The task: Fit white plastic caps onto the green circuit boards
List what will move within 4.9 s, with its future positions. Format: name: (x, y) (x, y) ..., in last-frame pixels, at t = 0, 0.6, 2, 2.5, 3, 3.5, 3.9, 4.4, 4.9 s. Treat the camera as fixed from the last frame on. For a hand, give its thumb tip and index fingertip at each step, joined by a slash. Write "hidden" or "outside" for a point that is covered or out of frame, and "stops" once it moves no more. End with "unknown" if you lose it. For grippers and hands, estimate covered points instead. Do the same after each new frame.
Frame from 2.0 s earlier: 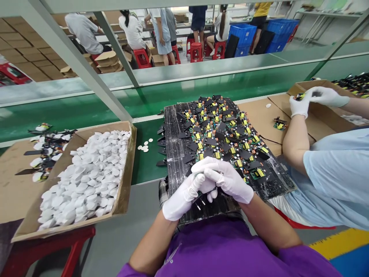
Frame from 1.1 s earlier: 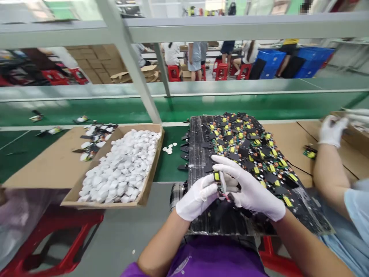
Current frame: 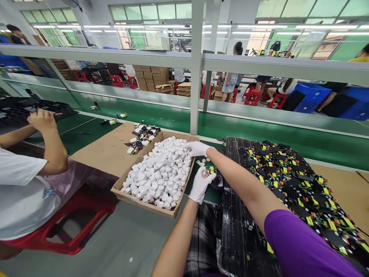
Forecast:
green circuit board with black flap: (210, 171) (209, 169) (297, 213) (287, 211) (284, 203) (287, 204) (287, 204) (296, 229) (282, 225)
white plastic cap: hidden (191, 139) (289, 206) (306, 216) (298, 217) hidden hidden hidden (277, 226)
left hand: (217, 175)/(210, 170) (215, 172)/(209, 168) (297, 219)/(282, 209) (284, 208)/(270, 202) (292, 214)/(270, 189) (300, 224)/(271, 189) (298, 222)/(276, 192) (289, 208)/(279, 230) (270, 203)/(265, 230)
right hand: (189, 155)/(186, 150) (189, 144)/(187, 140) (313, 220)/(301, 199) (295, 224)/(301, 202) (303, 234)/(302, 203) (302, 223)/(304, 219) (299, 229)/(301, 224) (276, 230)/(281, 205) (270, 239)/(276, 206)

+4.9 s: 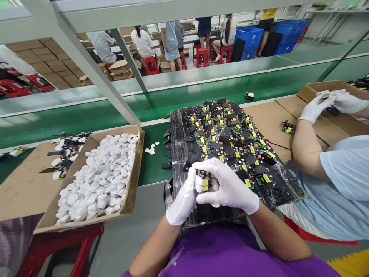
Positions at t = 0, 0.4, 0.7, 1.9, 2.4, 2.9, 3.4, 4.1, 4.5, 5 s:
green circuit board with black flap: (204, 180) (205, 178) (200, 184) (195, 168) (195, 170) (201, 179) (203, 179) (192, 181) (174, 171) (158, 111)
white plastic cap: (199, 183) (196, 184) (195, 185) (199, 177) (198, 179) (196, 183) (193, 183) (189, 183) (166, 137) (154, 112)
right hand: (194, 197)/(192, 169) (196, 193)/(196, 175) (195, 202)/(191, 172) (195, 193)/(194, 162) (193, 194)/(193, 164) (196, 188)/(192, 174) (198, 184)/(197, 177) (194, 187)/(194, 166) (192, 179)/(184, 166) (167, 118)/(166, 107)

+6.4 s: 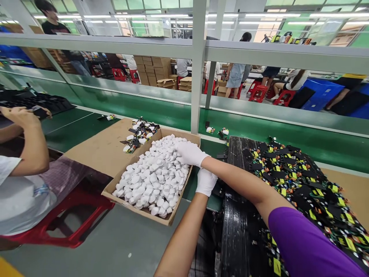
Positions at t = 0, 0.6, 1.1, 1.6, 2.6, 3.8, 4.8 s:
green circuit board with black flap: hidden hidden (307, 275) (307, 275) (307, 275) (304, 271) (341, 276)
right hand: (180, 156)/(177, 152) (181, 150)/(182, 149) (287, 180)/(273, 163) outside (337, 275)/(336, 253) outside/(299, 249) outside/(368, 262)

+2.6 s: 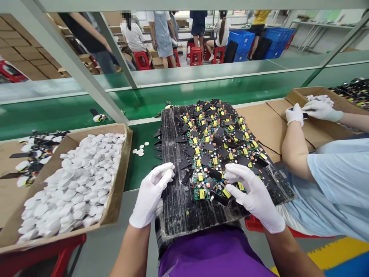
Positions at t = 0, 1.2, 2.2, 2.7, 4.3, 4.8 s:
green circuit board with black flap: (223, 193) (222, 191) (224, 185) (207, 182) (201, 173) (209, 181)
left hand: (172, 173)/(171, 167) (172, 160)/(169, 168) (217, 180)/(213, 186) (208, 175)/(212, 163) unknown
right hand: (228, 184)/(225, 172) (216, 206)/(214, 181) (222, 201)/(225, 170) (209, 196)/(212, 160) (195, 191)/(195, 166) (203, 209)/(195, 168)

